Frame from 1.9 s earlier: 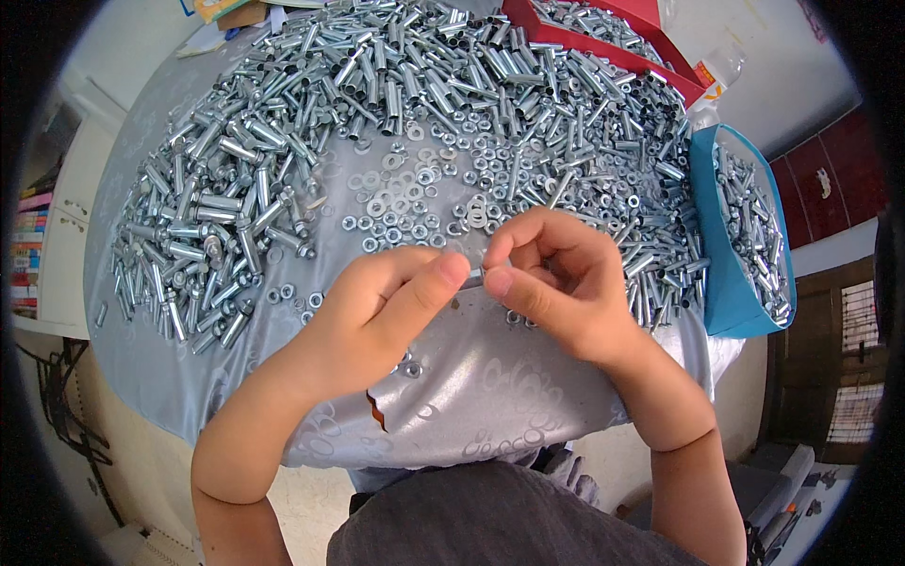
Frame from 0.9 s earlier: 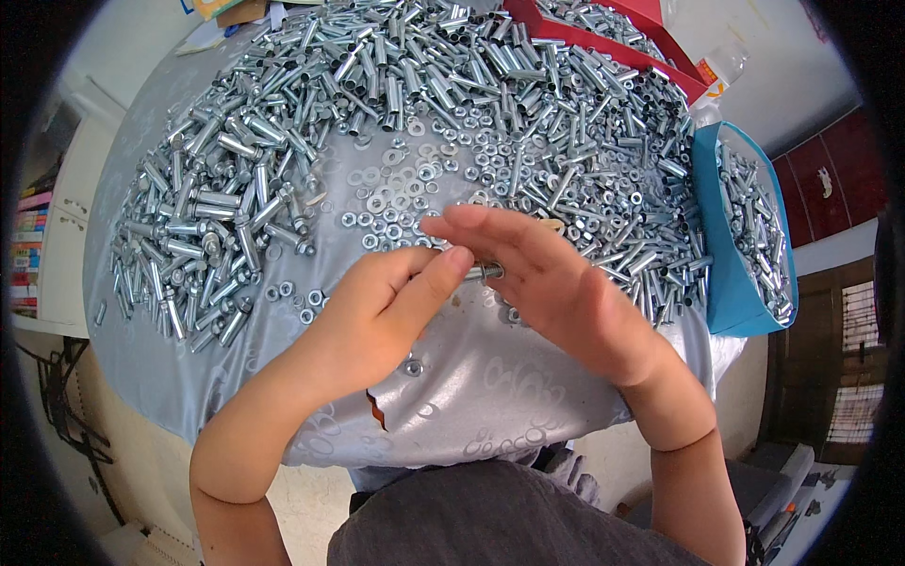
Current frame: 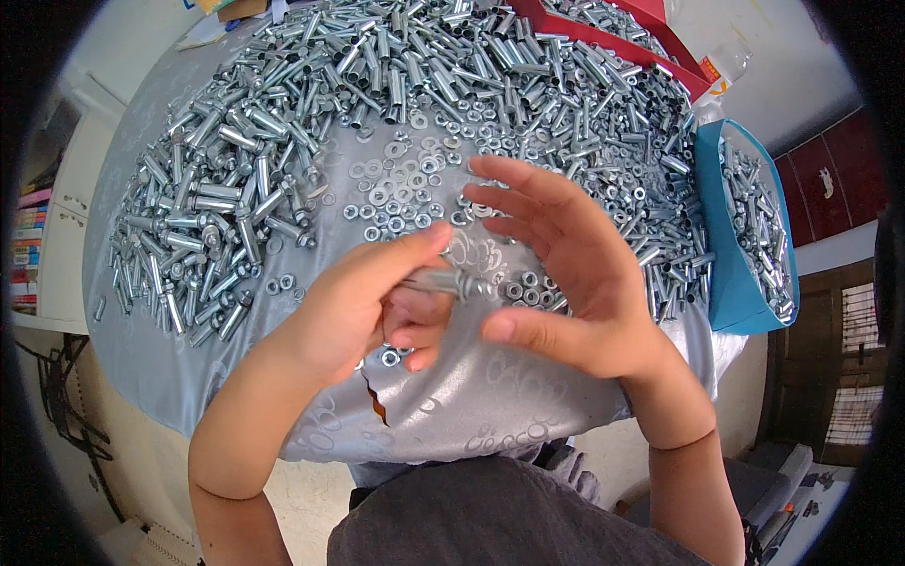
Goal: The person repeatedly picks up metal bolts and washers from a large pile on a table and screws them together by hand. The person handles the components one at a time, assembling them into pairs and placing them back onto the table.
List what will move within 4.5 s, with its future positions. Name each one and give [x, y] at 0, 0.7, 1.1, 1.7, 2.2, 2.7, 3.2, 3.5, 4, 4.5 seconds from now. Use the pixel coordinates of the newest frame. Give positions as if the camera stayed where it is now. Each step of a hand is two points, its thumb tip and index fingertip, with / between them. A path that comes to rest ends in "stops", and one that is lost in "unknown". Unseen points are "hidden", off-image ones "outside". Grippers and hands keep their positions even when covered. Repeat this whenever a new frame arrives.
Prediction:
sleeved anchor bolt: [441, 282] [405, 233] [411, 240] [453, 285] [443, 275] [456, 283] [463, 292] [447, 284] [459, 288] [461, 294]
thin spring washer: [482, 287] [438, 228] [446, 233] hidden hidden hidden hidden hidden hidden hidden
steel hex nut: hidden hidden [510, 309] [497, 291] [483, 281] [491, 290] [494, 297] stops
left hand: [428, 212]/[390, 298] [396, 193]/[356, 268] [404, 198]/[359, 272] [445, 234]/[423, 303] [431, 221]/[410, 297] [442, 230]/[411, 307] [450, 241]/[414, 322] [444, 238]/[415, 318] [444, 238]/[431, 318] [448, 235]/[450, 310]
right hand: [493, 322]/[498, 173] [545, 310]/[521, 298] [533, 318]/[519, 301] [515, 305]/[517, 271] [500, 299]/[502, 263] [486, 294]/[501, 286] [495, 309]/[499, 267] [493, 317]/[489, 273] [484, 328]/[477, 264] [497, 282]/[471, 243]

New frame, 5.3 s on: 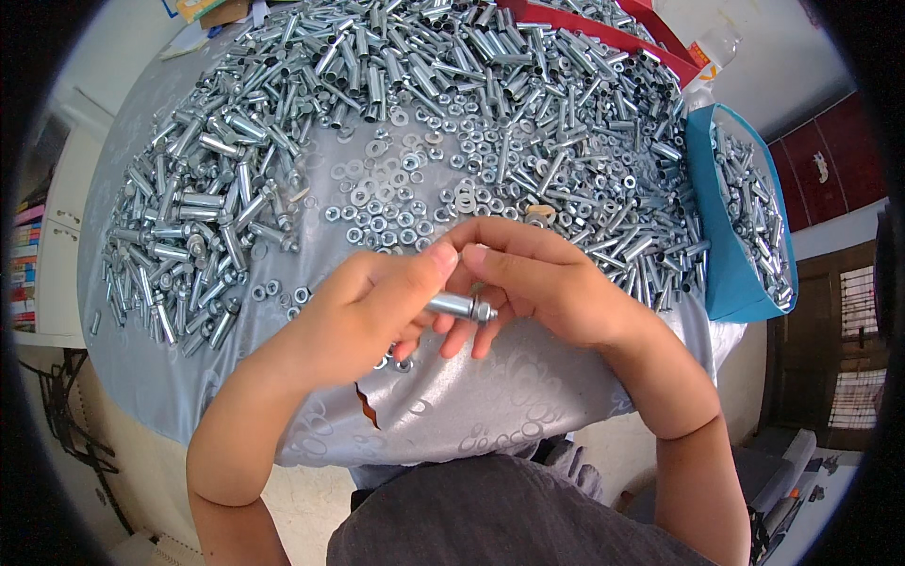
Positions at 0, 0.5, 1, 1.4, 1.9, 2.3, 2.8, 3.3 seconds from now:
sleeved anchor bolt: [451, 304] [450, 296] [468, 303] [447, 295] [456, 336] [457, 317] [188, 129] hidden
steel hex nut: [484, 311] [485, 297] [478, 298] [473, 298] [487, 338] [477, 318] hidden hidden
left hand: [442, 242]/[452, 318] [436, 238]/[425, 329] [454, 283]/[413, 311] [428, 252]/[419, 314] [450, 297]/[398, 338] [462, 305]/[402, 315] [155, 134]/[204, 164] [218, 127]/[266, 150]
right hand: [471, 264]/[434, 257] [474, 302]/[468, 271] [463, 286]/[493, 335] [452, 322]/[473, 291] [454, 362]/[490, 323] [462, 348]/[493, 321] [507, 222]/[493, 275] [625, 116]/[624, 118]

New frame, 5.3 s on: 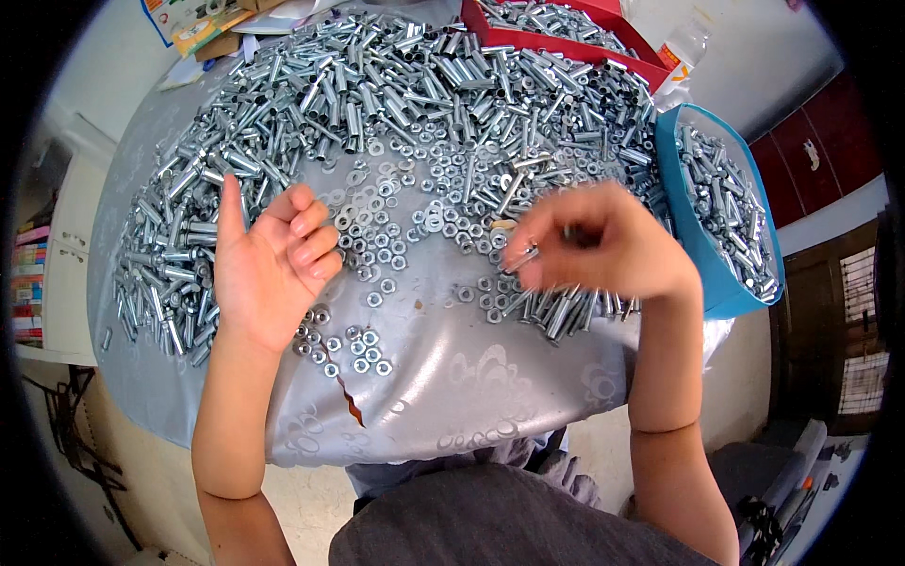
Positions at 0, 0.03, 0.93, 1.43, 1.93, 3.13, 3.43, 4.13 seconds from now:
bare steel bolt: [522, 259] [524, 296] [575, 295] [491, 274] hidden [508, 280] [514, 265] [459, 297]
steel expansion sleeve: hidden hidden [557, 321] [453, 296] [454, 287] [471, 305] [464, 299] [449, 298]
left hand: [240, 174]/[296, 203] [240, 174]/[298, 200] [275, 165]/[334, 212] [461, 330]/[446, 286] [456, 322]/[436, 296] [465, 342]/[459, 314] [460, 334]/[455, 305] [457, 328]/[455, 294]
right hand: [546, 257]/[526, 251] [537, 301]/[523, 289] [580, 316]/[574, 292] [480, 298]/[480, 282] [479, 281]/[480, 273] [545, 240]/[504, 168] [534, 231]/[506, 174] [474, 302]/[421, 232]

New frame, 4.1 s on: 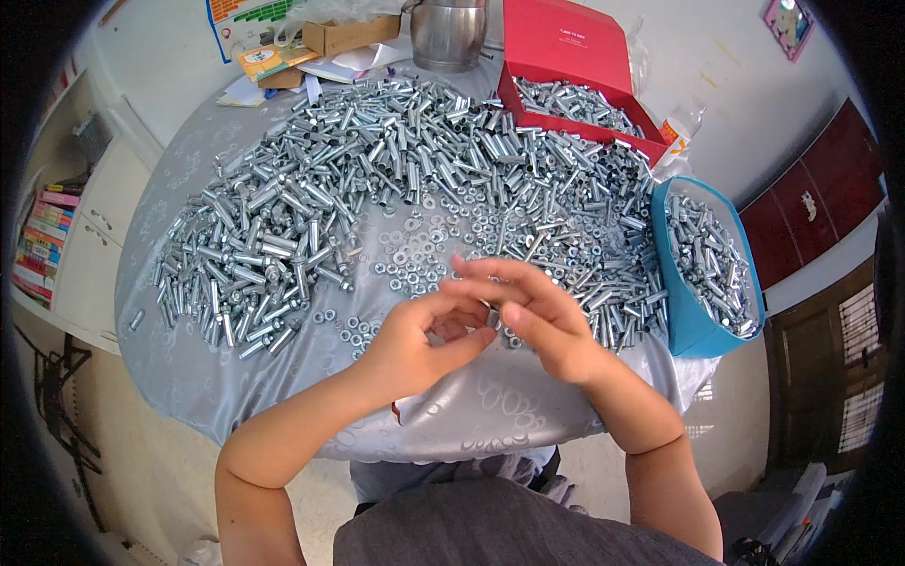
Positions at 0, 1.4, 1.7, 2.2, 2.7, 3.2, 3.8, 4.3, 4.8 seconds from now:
bare steel bolt: [495, 316] [471, 304] [465, 301] [456, 287] [477, 310] [472, 302] [475, 305] [460, 288] [464, 290]
steel expansion sleeve: [484, 320] [449, 302] [445, 302] [438, 290] [459, 309] [455, 303] [455, 306] [440, 292] [443, 294]
flat steel washer: hidden hidden hidden [509, 266] [478, 302] [481, 302] [483, 298] [467, 286] [469, 289]
left hand: [489, 341]/[487, 318] [466, 295]/[465, 294] [429, 277]/[430, 326] [422, 262]/[409, 315] [447, 282]/[432, 331] [444, 274]/[428, 325] [443, 272]/[425, 327] [432, 257]/[411, 314] [436, 261]/[414, 313]
right hand: [509, 315]/[475, 266] [484, 314]/[488, 311] [513, 285]/[517, 278] [523, 271]/[521, 261] [486, 308]/[479, 297] [490, 298]/[484, 286] [498, 303]/[496, 280] [531, 281]/[521, 270] [525, 277]/[526, 270]

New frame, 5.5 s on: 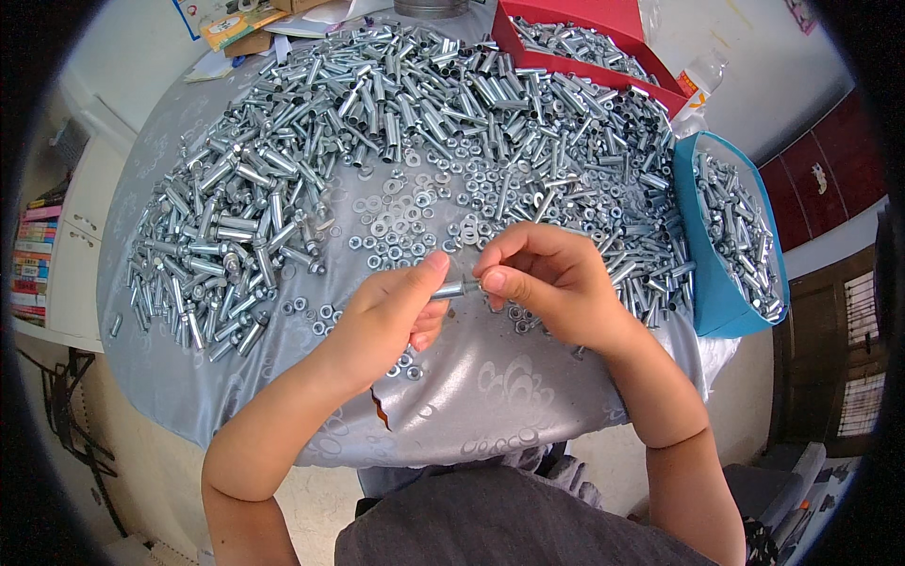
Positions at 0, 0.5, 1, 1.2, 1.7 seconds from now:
bare steel bolt: [471, 286] [466, 287] [452, 259] [456, 261] [464, 269]
steel expansion sleeve: [448, 290] [445, 286] [425, 266] [430, 266] [437, 273]
flat steel washer: [465, 286] [462, 286] [441, 263] [444, 263] [452, 271]
thin spring washer: [481, 282] [469, 287] [445, 262] [448, 262] [457, 271]
left hand: [437, 248]/[410, 319] [431, 247]/[417, 315] [409, 231]/[407, 292] [412, 229]/[403, 292] [421, 237]/[403, 304]
right hand: [488, 282]/[483, 268] [483, 296]/[486, 279] [542, 242]/[538, 229] [521, 268]/[514, 248] [503, 268]/[502, 251]

